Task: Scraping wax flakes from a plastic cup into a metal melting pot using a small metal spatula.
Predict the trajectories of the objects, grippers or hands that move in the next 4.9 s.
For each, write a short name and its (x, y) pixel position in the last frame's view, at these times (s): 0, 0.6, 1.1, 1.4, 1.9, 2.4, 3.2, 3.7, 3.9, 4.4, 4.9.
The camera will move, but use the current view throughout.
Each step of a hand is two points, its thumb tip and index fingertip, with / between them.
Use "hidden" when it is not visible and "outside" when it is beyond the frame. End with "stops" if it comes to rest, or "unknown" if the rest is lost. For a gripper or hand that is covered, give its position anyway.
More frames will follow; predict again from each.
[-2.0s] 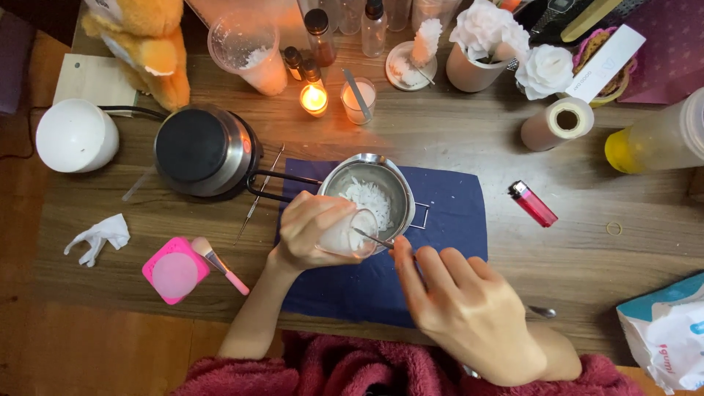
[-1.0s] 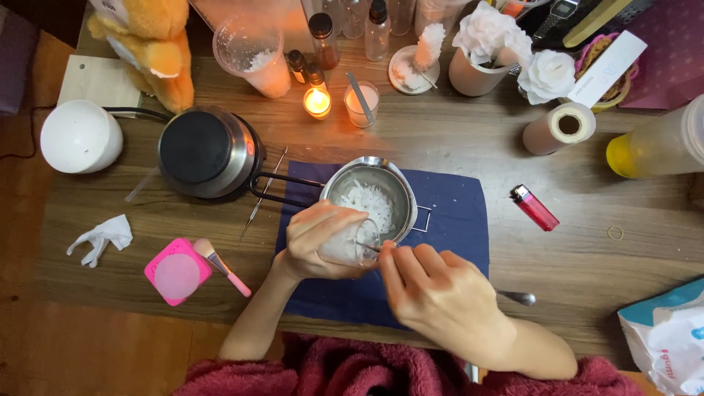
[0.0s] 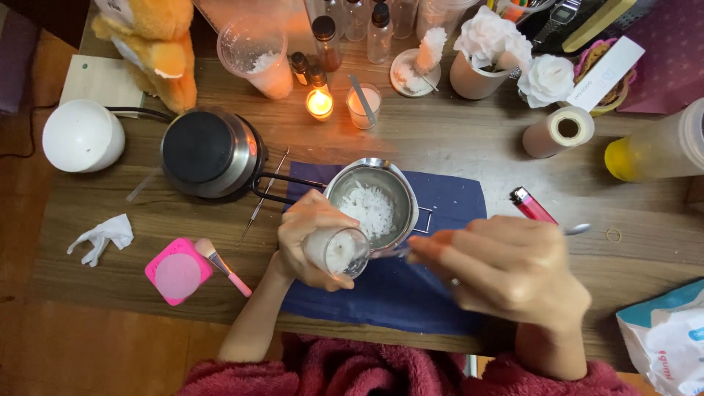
small clear cup of white wax: (338, 251) (356, 253) (348, 252) (343, 251) (338, 261) (354, 265) (357, 268) (351, 264) (347, 261) (341, 260) (341, 264)
long thin metal spatula: (396, 253) (414, 215) (411, 258) (392, 269) (384, 271) (385, 275) (385, 285) (375, 279) (372, 277) (363, 275) (361, 277)
left hand: (355, 287)/(355, 227) (376, 283)/(378, 220) (369, 287)/(354, 227) (341, 291)/(352, 226) (364, 292)/(349, 230) (379, 283)/(362, 239) (380, 290)/(368, 242) (375, 282)/(359, 238) (369, 282)/(354, 235) (356, 282)/(342, 232) (346, 284)/(345, 235)
right hand: (421, 259)/(416, 244) (432, 206)/(456, 227) (430, 267)/(444, 261) (406, 282)/(416, 265) (415, 283)/(405, 265) (419, 291)/(405, 270) (409, 304)/(402, 281) (387, 285)/(396, 278) (384, 283)/(392, 277) (377, 281)/(384, 275) (374, 283)/(383, 275)

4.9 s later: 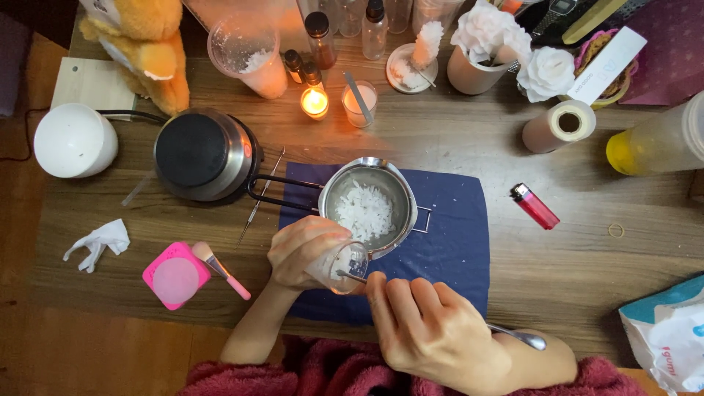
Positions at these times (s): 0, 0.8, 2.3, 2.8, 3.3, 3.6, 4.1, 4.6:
small clear cup of white wax: (339, 266) (325, 269) (327, 256) (353, 233) (350, 218) (316, 227) (303, 232) (301, 232)
long thin metal spatula: (360, 279) (351, 276) (363, 258) (399, 250) (434, 231) (377, 251) (338, 259) (331, 260)
left hand: (344, 286)/(343, 237) (323, 267)/(317, 244) (357, 277)/(320, 228) (380, 255)/(365, 222) (361, 224)/(350, 196) (295, 212)/(312, 201) (274, 198)/(300, 204) (272, 202)/(298, 204)
right hand: (373, 285)/(382, 276) (357, 281)/(372, 271) (401, 266)/(387, 256) (449, 273)/(435, 268) (482, 256)/(473, 256) (415, 271)/(391, 243) (386, 284)/(352, 256) (391, 282)/(345, 255)

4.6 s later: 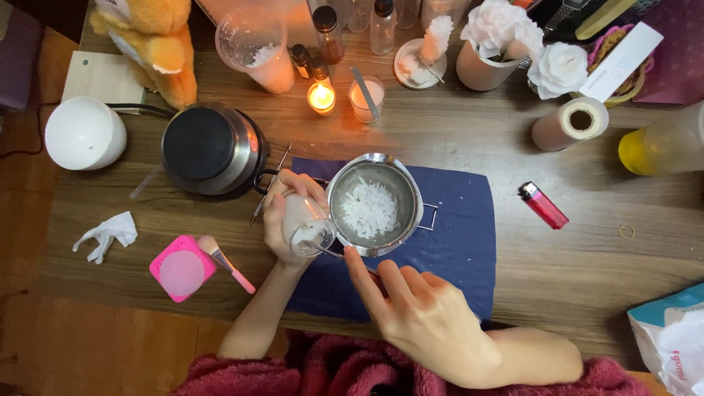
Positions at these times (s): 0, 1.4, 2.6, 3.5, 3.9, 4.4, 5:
small clear cup of white wax: (307, 227) (318, 239) (316, 234) (303, 219) (312, 220) (316, 220) (306, 225)
long thin metal spatula: (337, 255) (340, 262) (333, 256) (467, 284) (346, 242) (337, 233) (331, 235)
left hand: (279, 196)/(305, 198) (299, 218)/(313, 213) (292, 219)/(302, 211) (271, 204)/(287, 197) (285, 202)/(299, 198) (282, 207)/(299, 200) (267, 206)/(286, 200)
right hand: (397, 278)/(350, 250) (378, 288)/(355, 259) (352, 268)/(350, 249) (387, 241)/(361, 220) (386, 251)/(364, 236) (374, 247)/(352, 226) (377, 249)/(347, 227)

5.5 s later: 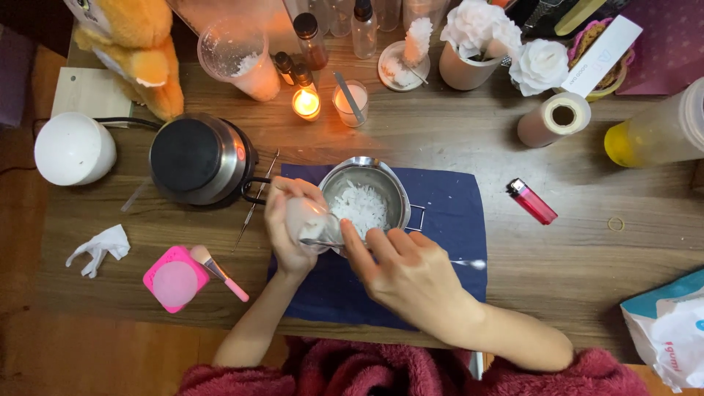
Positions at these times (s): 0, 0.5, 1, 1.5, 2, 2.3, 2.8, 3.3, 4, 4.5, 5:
small clear cup of white wax: (311, 225) (320, 231) (310, 236) (297, 225) (332, 244) (304, 229) (303, 243) (293, 248) (294, 257) (294, 249) (288, 240)
long thin metal spatula: (333, 245) (343, 240) (335, 238) (339, 234) (399, 207) (367, 248) (342, 260) (328, 260) (322, 267) (319, 259) (314, 247)
left hand: (278, 199)/(298, 201) (286, 205)/(309, 206) (275, 200)/(299, 209) (260, 196)/(283, 200) (315, 221)/(333, 206) (266, 211)/(310, 198) (269, 220)/(300, 218) (268, 227)/(290, 223) (261, 240)/(284, 234) (258, 240)/(278, 230) (248, 223)/(267, 228)
right hand: (356, 245)/(345, 226) (366, 248)/(356, 230) (355, 237)/(364, 254) (361, 230)/(376, 244) (418, 205)/(430, 211) (383, 254)/(394, 245) (350, 268)/(366, 254) (335, 265)/(355, 268) (324, 273)/(353, 295) (325, 262)/(347, 285) (329, 248)/(343, 263)

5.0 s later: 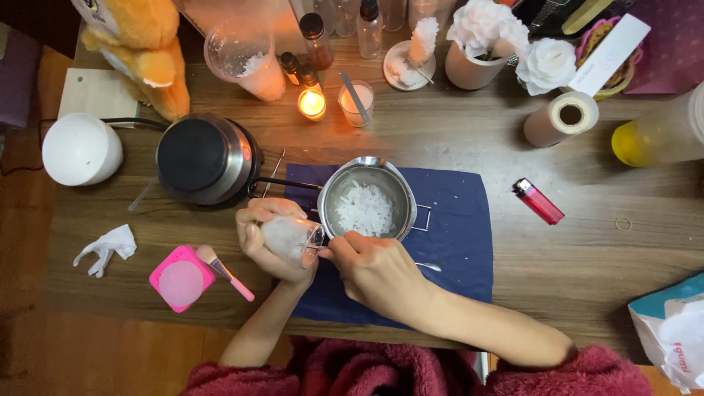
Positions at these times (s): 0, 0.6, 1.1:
long thin metal spatula: (318, 247) (349, 242) (335, 253)
left hand: (253, 224)/(272, 229) (266, 207)/(289, 209) (269, 213)/(304, 218)
right hand: (333, 248)/(347, 264) (365, 249)/(378, 260) (346, 258)/(363, 272)

